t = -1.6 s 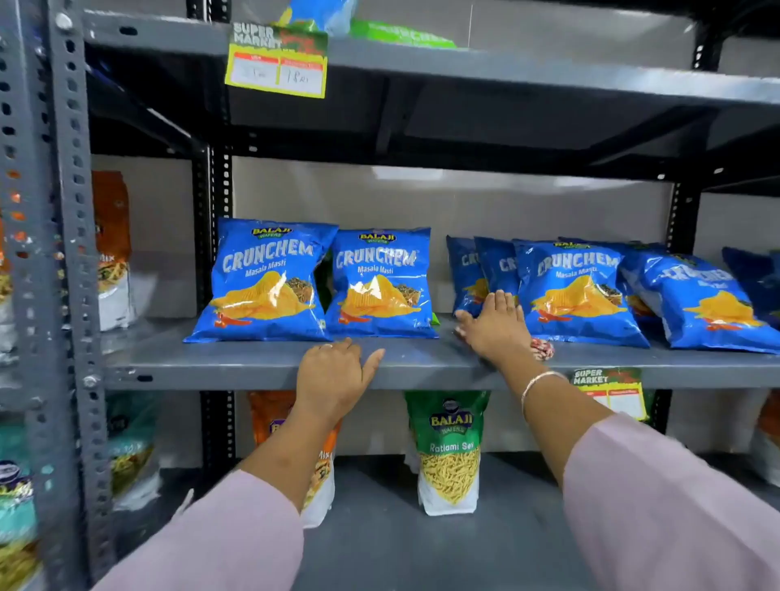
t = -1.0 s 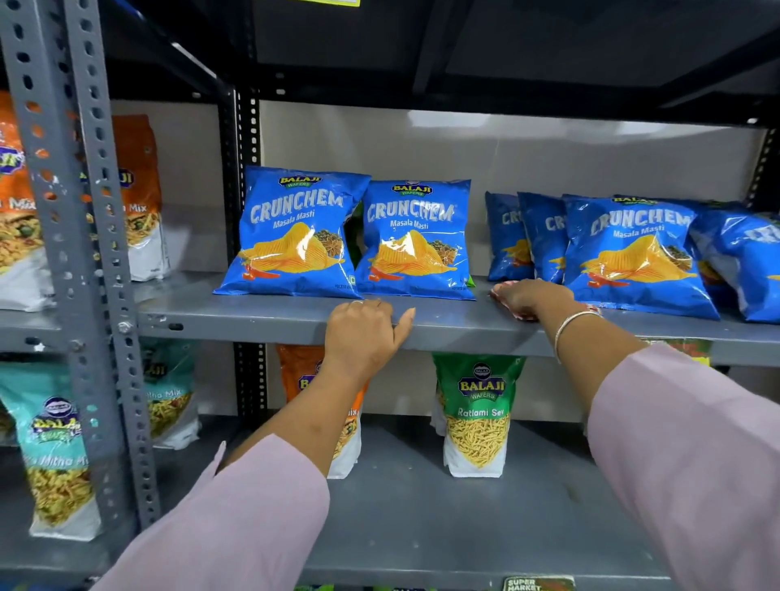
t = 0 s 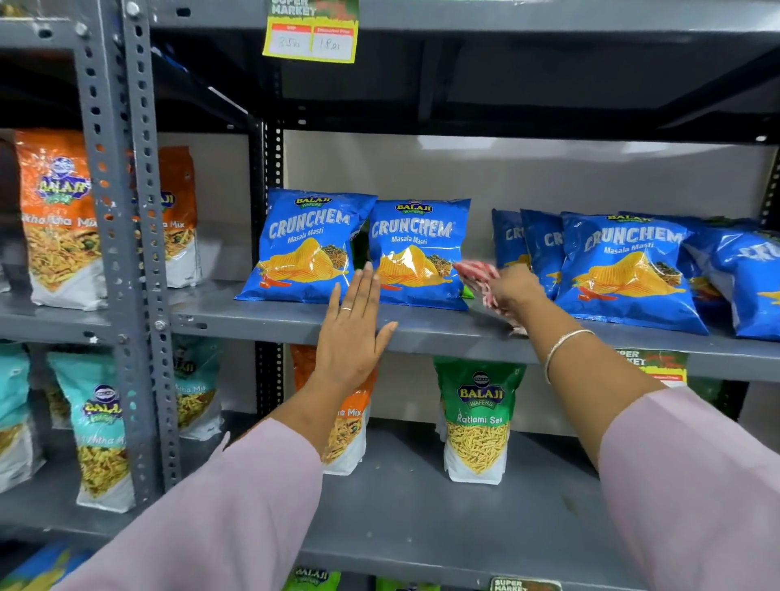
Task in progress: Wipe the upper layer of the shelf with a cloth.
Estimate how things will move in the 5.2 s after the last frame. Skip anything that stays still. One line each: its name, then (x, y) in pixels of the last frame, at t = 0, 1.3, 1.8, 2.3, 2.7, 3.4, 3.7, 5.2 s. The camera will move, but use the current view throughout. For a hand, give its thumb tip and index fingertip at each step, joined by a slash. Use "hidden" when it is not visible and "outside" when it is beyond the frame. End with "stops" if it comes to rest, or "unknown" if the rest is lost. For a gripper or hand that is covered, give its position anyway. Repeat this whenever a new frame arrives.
red and white checked cloth: (490, 291) (276, 475) (263, 468) (250, 464) (239, 531) (251, 482) (267, 470) (248, 499)
left hand: (393, 315)/(369, 275) (191, 381)/(156, 337) (182, 379)/(155, 342) (181, 378)/(153, 343) (188, 380)/(167, 337) (191, 381)/(164, 340) (189, 382)/(154, 343) (187, 382)/(164, 339)
right hand: (490, 292)/(497, 293) (271, 468)/(275, 465) (249, 471)/(278, 450) (239, 470)/(236, 453) (241, 527)/(226, 524) (255, 476)/(257, 470) (250, 480)/(262, 452) (243, 497)/(232, 490)

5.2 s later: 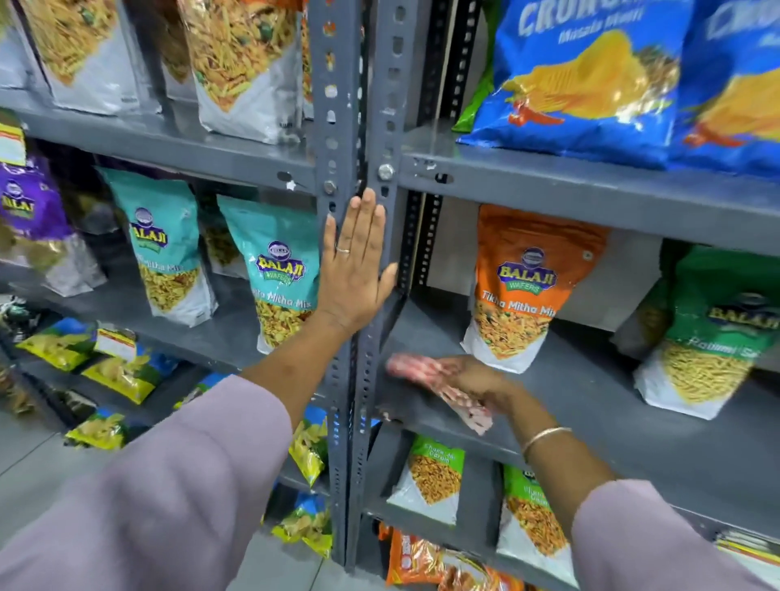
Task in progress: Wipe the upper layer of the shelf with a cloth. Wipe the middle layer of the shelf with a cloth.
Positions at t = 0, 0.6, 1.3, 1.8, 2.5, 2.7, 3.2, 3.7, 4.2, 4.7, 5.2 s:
red and white checked cloth: (439, 388) (550, 420) (642, 434) (594, 377) (563, 373) (584, 434) (609, 434) (679, 445) (748, 472) outside outside
left hand: (391, 255)/(381, 194) (390, 257)/(360, 205) (551, 436)/(525, 390) (540, 429)/(505, 416) (530, 438)/(505, 415) (528, 439)/(506, 418) (528, 438)/(505, 421) (530, 435)/(506, 414) (577, 426)/(528, 421) outside/(707, 496) (777, 501)/(707, 480)
right hand: (435, 385)/(418, 374) (531, 429)/(546, 391) (628, 448)/(628, 407) (579, 378)/(599, 360) (559, 382)/(551, 357) (593, 451)/(572, 420) (610, 452)/(594, 417) (639, 444)/(669, 404) (709, 469)/(744, 441) outside outside

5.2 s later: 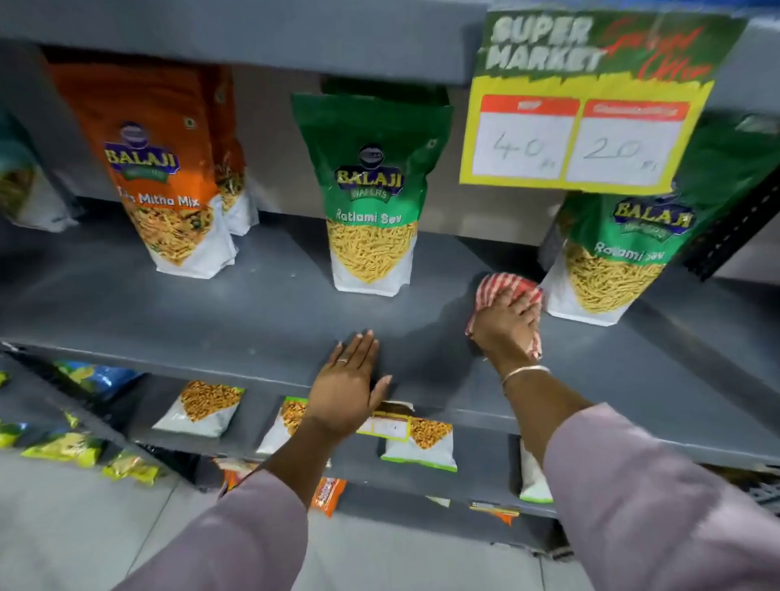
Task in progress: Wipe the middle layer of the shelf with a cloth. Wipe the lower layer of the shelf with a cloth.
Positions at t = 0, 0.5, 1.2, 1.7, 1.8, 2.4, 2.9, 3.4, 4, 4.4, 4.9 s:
red and white checked cloth: (506, 307) (471, 261) (478, 418) (490, 420) (493, 354) (479, 261) (439, 297) (446, 357) (532, 353) (779, 368) (706, 311)
left hand: (388, 361)/(368, 354) (379, 377)/(369, 353) (374, 380)/(365, 362) (375, 378)/(365, 361) (374, 381)/(366, 363) (377, 382)/(368, 357) (375, 384)/(369, 360) (374, 383)/(365, 370) (534, 350)/(492, 341) (640, 388)/(567, 380) (641, 398)/(576, 370)
right hand: (490, 310)/(517, 290) (459, 263)/(470, 233) (479, 418)/(459, 411) (493, 425)/(462, 410) (489, 360)/(470, 344) (473, 255)/(474, 250) (439, 303)/(434, 281) (461, 357)/(447, 337) (531, 369)/(527, 328) (737, 375)/(750, 362) (676, 324)/(688, 285)

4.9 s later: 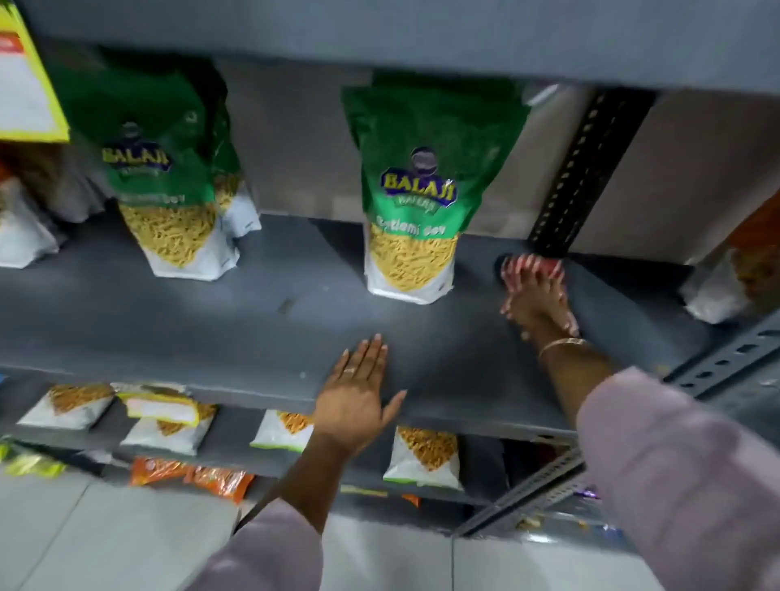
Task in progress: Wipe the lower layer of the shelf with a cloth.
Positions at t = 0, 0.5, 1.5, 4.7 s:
red and white checked cloth: (535, 286) (492, 267) (528, 389) (435, 375)
left hand: (405, 373)/(379, 349) (395, 387)/(374, 364) (394, 386)/(372, 363) (424, 362)/(412, 360)
right hand: (507, 301)/(522, 260) (488, 282)/(474, 262) (737, 442)/outside (438, 358)/(452, 346)

